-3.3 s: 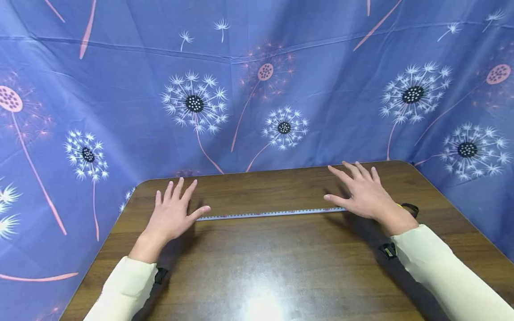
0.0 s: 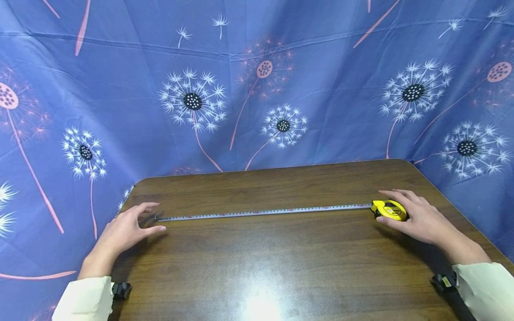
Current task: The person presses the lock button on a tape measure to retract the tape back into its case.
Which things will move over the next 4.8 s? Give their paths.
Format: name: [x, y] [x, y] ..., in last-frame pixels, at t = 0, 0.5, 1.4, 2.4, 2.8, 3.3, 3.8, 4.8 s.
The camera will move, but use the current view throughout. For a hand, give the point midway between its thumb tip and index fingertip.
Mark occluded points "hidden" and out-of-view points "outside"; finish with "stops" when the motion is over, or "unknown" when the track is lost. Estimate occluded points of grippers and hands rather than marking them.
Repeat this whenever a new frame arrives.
yellow tape measure: [390, 211] [390, 211] [390, 211] [389, 211] [389, 210] [390, 210] [391, 208] [397, 196]
left hand: [164, 217] [164, 218] [166, 219] [161, 219] [161, 219] [161, 218] [159, 216] [156, 210]
right hand: [387, 207] [389, 211] [389, 211] [388, 210] [388, 210] [390, 210] [392, 208] [399, 197]

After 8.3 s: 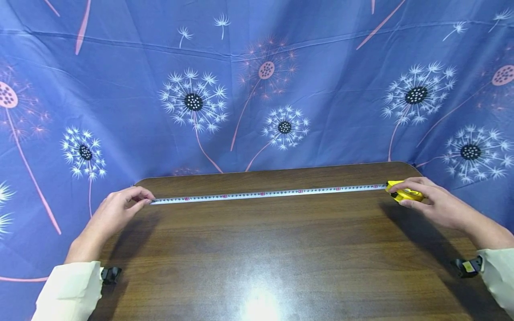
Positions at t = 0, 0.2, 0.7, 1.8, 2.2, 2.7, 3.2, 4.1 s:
yellow tape measure: [406, 192] [406, 192] [406, 192] [403, 193] [401, 194] [402, 194] [400, 196] [396, 198]

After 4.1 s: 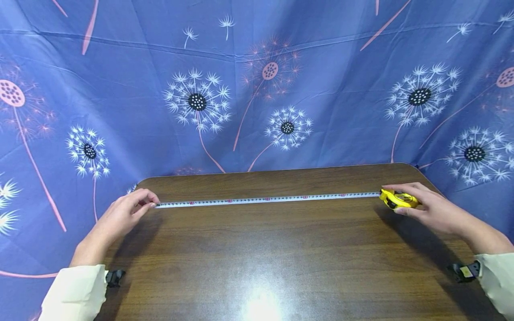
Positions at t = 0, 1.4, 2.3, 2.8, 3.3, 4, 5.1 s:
yellow tape measure: [399, 200] [392, 202] [388, 204] [386, 205] [384, 205] [380, 205] [373, 201]
left hand: [158, 205] [164, 206] [167, 208] [168, 208] [170, 208] [172, 208] [174, 211]
right hand: [398, 199] [390, 201] [387, 204] [385, 207] [383, 206] [380, 207] [372, 204]

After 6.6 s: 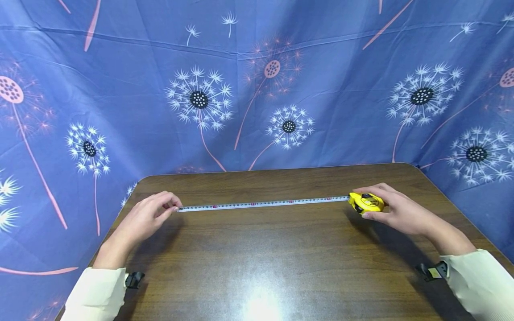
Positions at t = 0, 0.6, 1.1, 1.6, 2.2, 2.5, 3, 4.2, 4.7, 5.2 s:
yellow tape measure: [366, 203] [364, 204] [361, 205] [357, 206] [355, 207] [353, 206] [351, 205] [345, 205] stops
left hand: [181, 210] [183, 209] [185, 209] [188, 210] [192, 209] [194, 209] [195, 209] [199, 207] stops
right hand: [366, 205] [362, 205] [360, 206] [356, 208] [353, 208] [351, 208] [350, 207] [344, 207] stops

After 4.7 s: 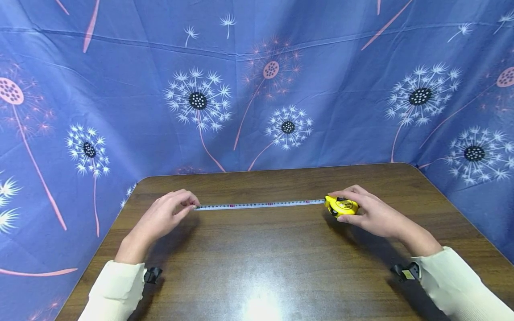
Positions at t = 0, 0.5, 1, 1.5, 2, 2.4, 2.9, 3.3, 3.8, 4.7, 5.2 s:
yellow tape measure: [341, 207] [341, 206] [339, 205] [336, 204] [334, 205] [332, 206] [330, 206] [328, 206] [326, 206] stops
left hand: [199, 208] [200, 207] [205, 205] [208, 206] [210, 206] [211, 207] [214, 207] [216, 208] [220, 208] [224, 207] [229, 207]
right hand: [340, 209] [340, 208] [338, 208] [335, 207] [332, 207] [330, 207] [329, 208] [326, 208] [324, 208] stops

